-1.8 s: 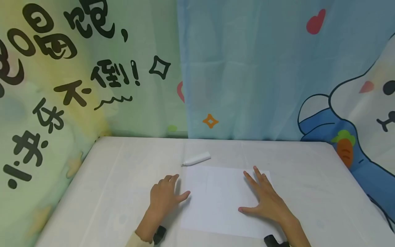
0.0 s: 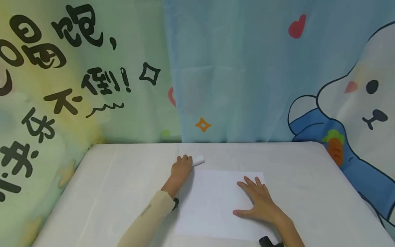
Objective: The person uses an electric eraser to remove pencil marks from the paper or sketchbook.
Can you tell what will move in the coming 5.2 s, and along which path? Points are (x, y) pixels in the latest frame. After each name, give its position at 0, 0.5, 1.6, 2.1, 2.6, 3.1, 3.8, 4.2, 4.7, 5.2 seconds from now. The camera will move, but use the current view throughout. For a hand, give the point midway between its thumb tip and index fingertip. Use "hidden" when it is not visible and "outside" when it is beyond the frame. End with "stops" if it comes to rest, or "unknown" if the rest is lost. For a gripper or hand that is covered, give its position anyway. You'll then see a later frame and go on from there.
white electric eraser: (194, 161) (194, 162) (196, 151) (193, 147) (186, 149) (186, 153) (189, 155) (188, 157) (191, 158) (190, 160)
left hand: (203, 161) (201, 161) (209, 151) (208, 150) (202, 148) (205, 151) (207, 154) (206, 155) (208, 158) (207, 160)

